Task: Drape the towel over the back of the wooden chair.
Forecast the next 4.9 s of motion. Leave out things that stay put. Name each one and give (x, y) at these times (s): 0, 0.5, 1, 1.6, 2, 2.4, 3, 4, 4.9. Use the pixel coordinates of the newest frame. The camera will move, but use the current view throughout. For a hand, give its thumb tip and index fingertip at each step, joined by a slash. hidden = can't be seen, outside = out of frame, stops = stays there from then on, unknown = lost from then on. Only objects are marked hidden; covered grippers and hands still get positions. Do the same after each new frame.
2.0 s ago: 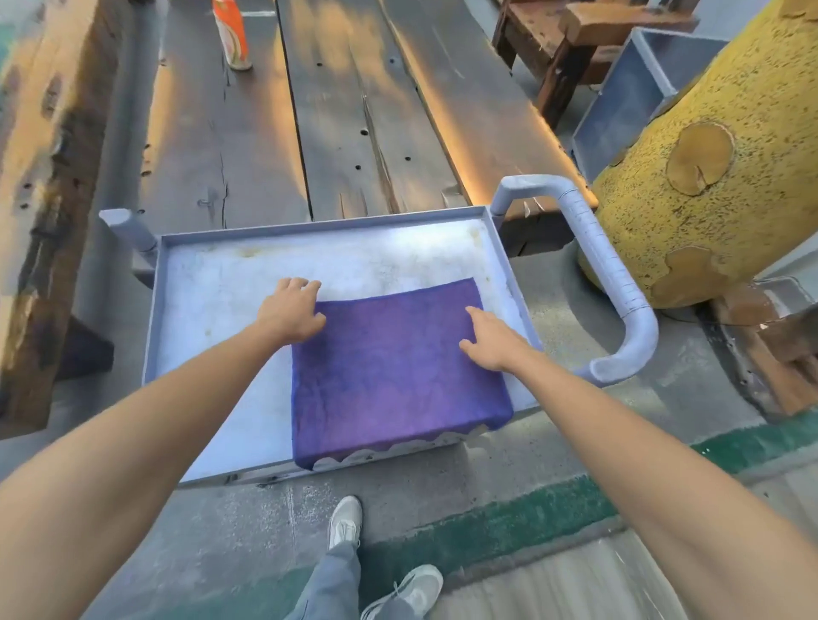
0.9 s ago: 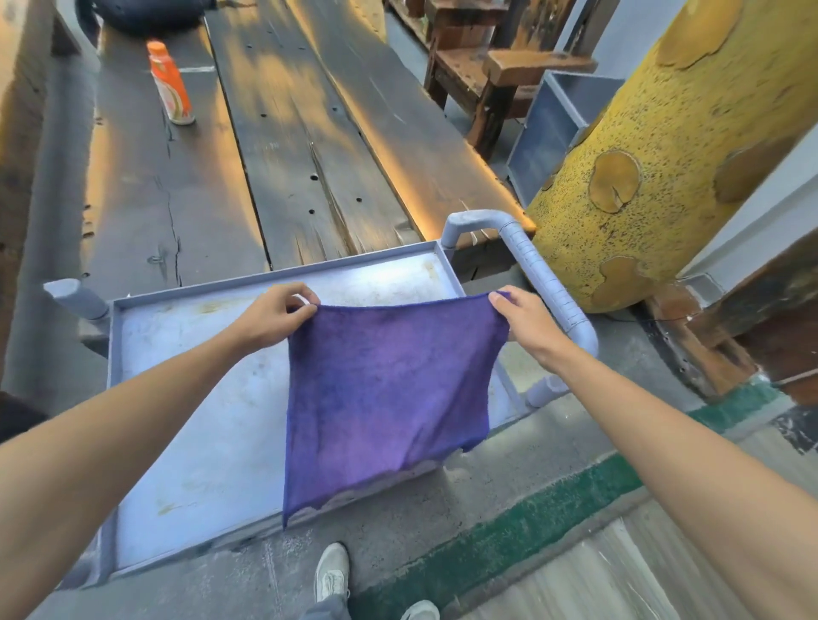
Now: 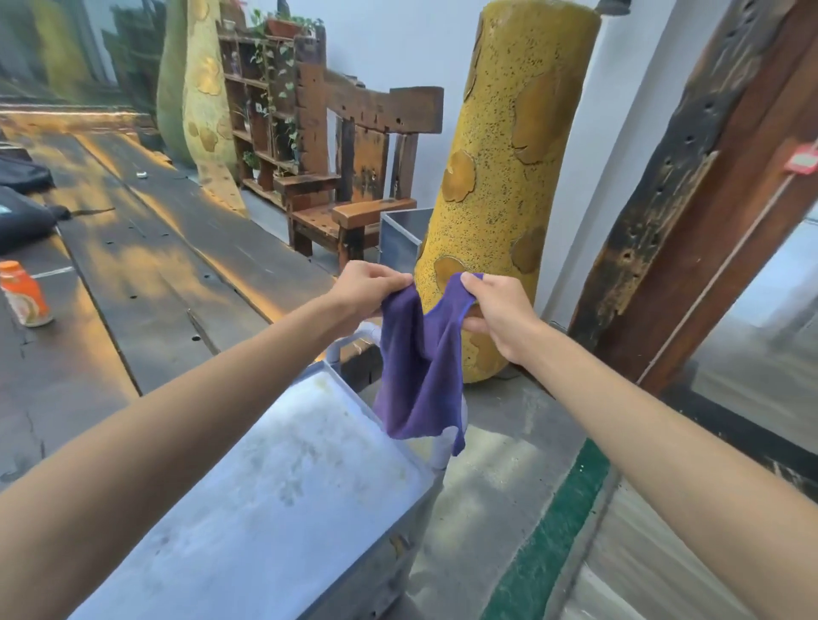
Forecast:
purple towel: (422, 368) (443, 377) (433, 360) (445, 346) (506, 328) (547, 292) (501, 244) (417, 184) (353, 152)
left hand: (410, 280)/(410, 289) (464, 284)/(460, 281) (438, 277)/(460, 283) (435, 274)/(448, 280) (483, 245)/(491, 246) (516, 242)/(518, 240) (476, 210)/(477, 210) (396, 165)/(399, 166) (333, 139)/(337, 139)
right hand: (464, 279)/(452, 290) (459, 291)/(443, 276) (466, 315)/(456, 262) (506, 311)/(513, 316) (571, 257)/(573, 258) (585, 247)/(587, 246) (523, 209)/(520, 212) (426, 163)/(424, 167) (361, 133)/(359, 139)

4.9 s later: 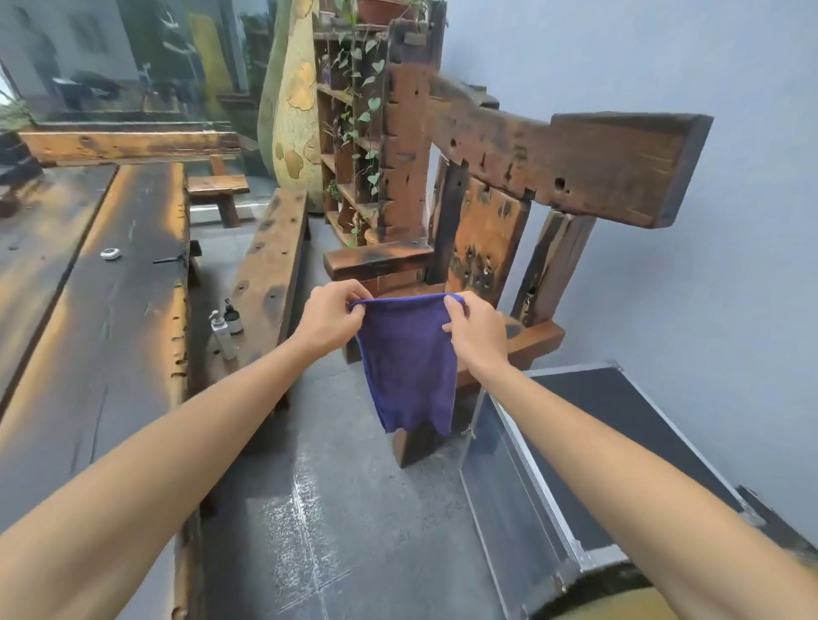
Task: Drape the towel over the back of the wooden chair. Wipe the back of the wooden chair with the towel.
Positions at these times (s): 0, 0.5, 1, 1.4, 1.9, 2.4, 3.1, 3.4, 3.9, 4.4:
purple towel: (410, 363) (386, 278) (377, 220) (376, 183) (390, 159) (410, 121) (436, 88) (446, 99) (450, 97) (455, 99)
left hand: (354, 309)/(370, 307) (348, 238)/(356, 239) (353, 187)/(359, 187) (355, 153)/(363, 154) (379, 127)/(386, 129) (403, 91)/(409, 91) (436, 42)/(445, 39) (445, 61)/(449, 61) (453, 66)/(461, 79) (461, 67)/(467, 82)
right hand: (453, 295)/(442, 306) (413, 227)/(408, 237) (402, 182)/(398, 191) (399, 152)/(397, 158) (412, 126)/(411, 134) (431, 97)/(431, 101) (437, 72)/(445, 52) (440, 66)/(453, 71) (454, 73)/(457, 79) (460, 74)/(465, 81)

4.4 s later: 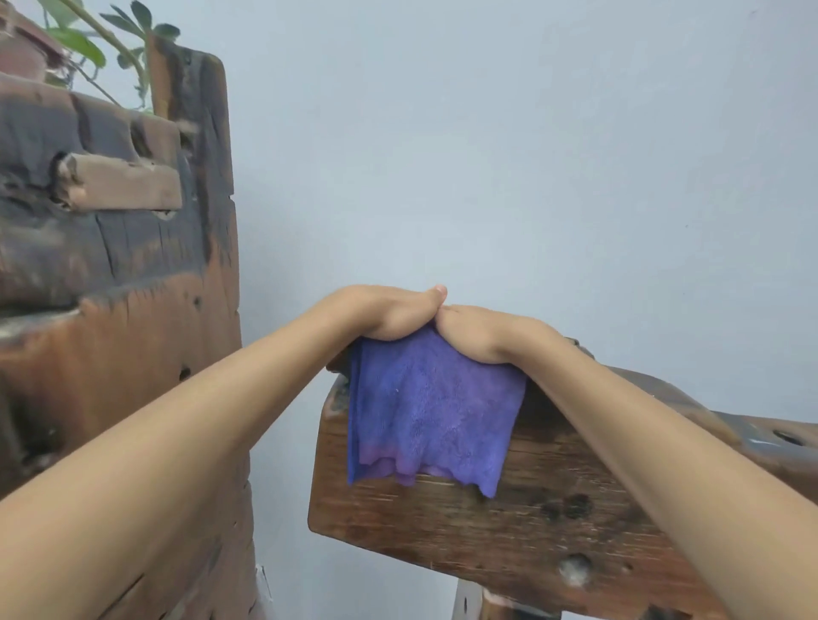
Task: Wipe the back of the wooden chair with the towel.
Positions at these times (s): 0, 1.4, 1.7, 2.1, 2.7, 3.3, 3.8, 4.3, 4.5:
purple towel: (429, 384) (418, 416) (406, 422) (463, 420) (494, 425) (533, 439) (586, 446) (640, 460) (618, 455)
left hand: (440, 287)/(425, 316) (449, 304)/(421, 338) (469, 278)/(449, 348) (531, 304)/(479, 336) (571, 308)/(523, 332) (587, 325)/(550, 327) (662, 341)/(587, 356) (698, 360)/(604, 344) (694, 352)/(605, 371)
right hand: (431, 307)/(416, 312) (443, 318)/(440, 337) (426, 334)/(414, 323) (501, 333)/(474, 326) (525, 341)/(493, 313) (580, 357)/(565, 312) (607, 363)/(569, 357) (620, 371)/(574, 358) (637, 374)/(605, 376)

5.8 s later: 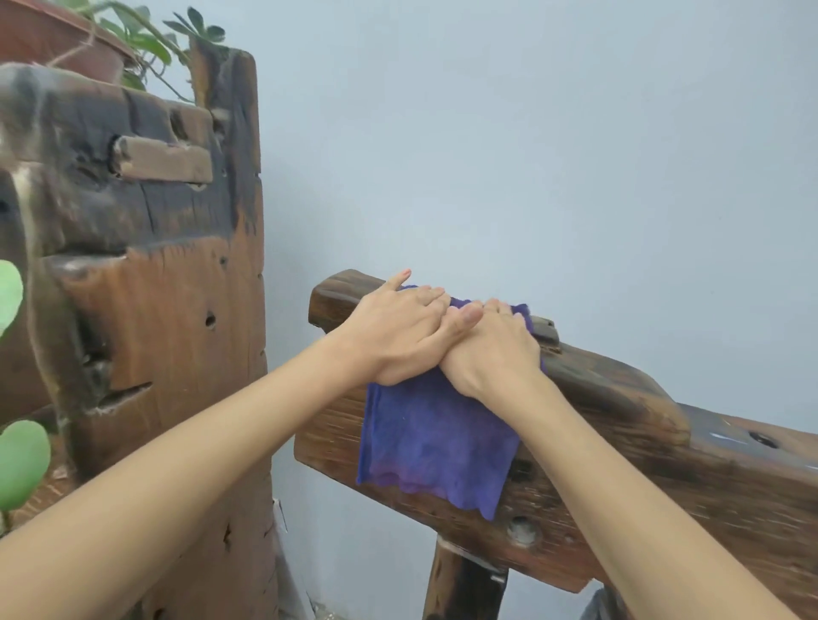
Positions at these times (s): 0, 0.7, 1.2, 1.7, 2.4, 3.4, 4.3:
purple towel: (441, 409) (419, 377) (401, 378) (449, 404) (573, 452) (691, 478) (750, 537)
left hand: (474, 314)/(446, 309) (397, 275)/(381, 299) (398, 273)/(389, 291) (444, 302)/(424, 306) (606, 367)/(589, 346) (726, 399)/(684, 401) (785, 440)/(720, 417)
right hand: (451, 331)/(457, 313) (423, 288)/(422, 304) (409, 284)/(393, 288) (459, 320)/(463, 302) (625, 392)/(627, 366) (733, 405)/(722, 407) outside/(772, 452)

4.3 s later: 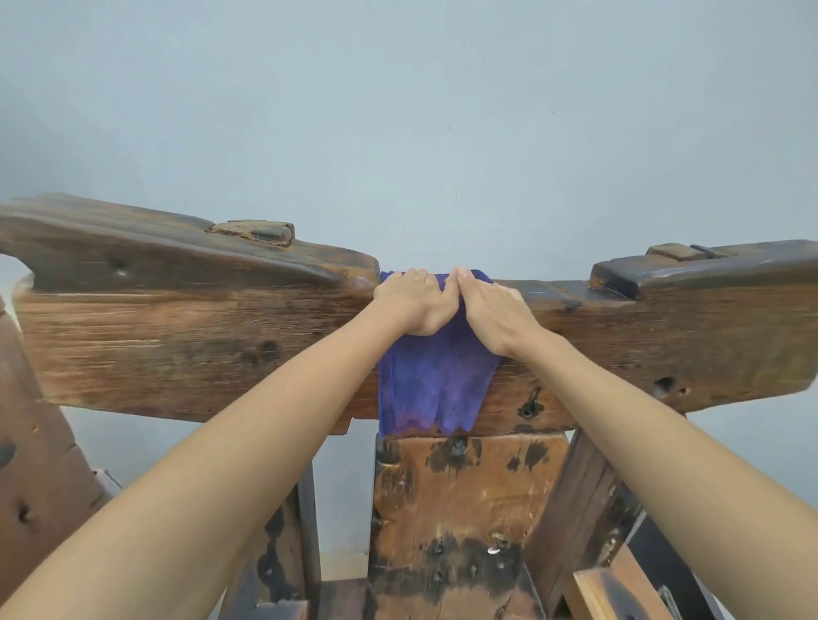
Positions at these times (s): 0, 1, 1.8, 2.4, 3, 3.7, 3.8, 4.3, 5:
purple towel: (435, 354) (460, 327) (493, 336) (527, 347) (553, 335) (565, 347) (560, 344) (564, 341) (555, 353)
left hand: (443, 281)/(425, 280) (461, 267)/(446, 278) (501, 269)/(488, 280) (541, 282)/(521, 285) (581, 245)/(541, 270) (566, 355)/(542, 276) (565, 358)/(538, 284) (563, 350)/(543, 297) (572, 339)/(540, 289)
right hand: (463, 276)/(449, 295) (458, 253)/(447, 273) (509, 265)/(501, 278) (558, 291)/(547, 280) (547, 281)/(530, 281) (574, 373)/(579, 286) (578, 373)/(580, 300) (585, 358)/(577, 312) (576, 350)/(578, 292)

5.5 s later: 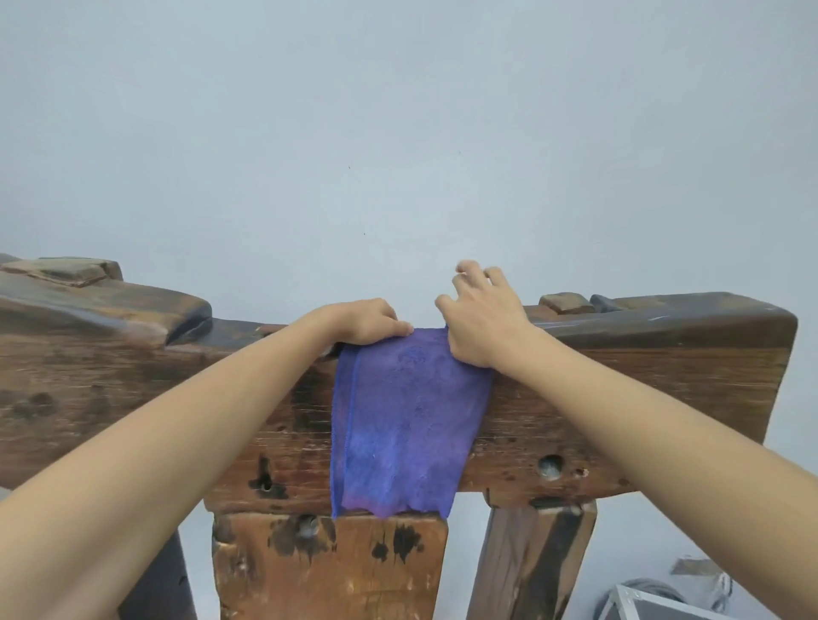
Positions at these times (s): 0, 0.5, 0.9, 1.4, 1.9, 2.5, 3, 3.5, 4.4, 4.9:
purple towel: (406, 409) (414, 407) (455, 381) (510, 358) (514, 394) (536, 386) (549, 389) (588, 376) (668, 378) (655, 385)
left hand: (410, 329)/(396, 342) (385, 336)/(392, 299) (423, 289)/(415, 284) (476, 248)/(477, 246) (509, 281)/(514, 307) (558, 271)/(558, 291) (587, 284)/(570, 288) (627, 266)/(606, 284) (729, 274)/(705, 279) (706, 281)/(688, 287)
right hand: (457, 322)/(459, 314) (462, 289)/(439, 269) (528, 251)/(514, 254) (588, 229)/(566, 233) (489, 312)/(478, 311) (533, 296)/(517, 300) (567, 301)/(556, 298) (600, 293)/(583, 290) (719, 288)/(684, 295) (697, 291)/(665, 298)

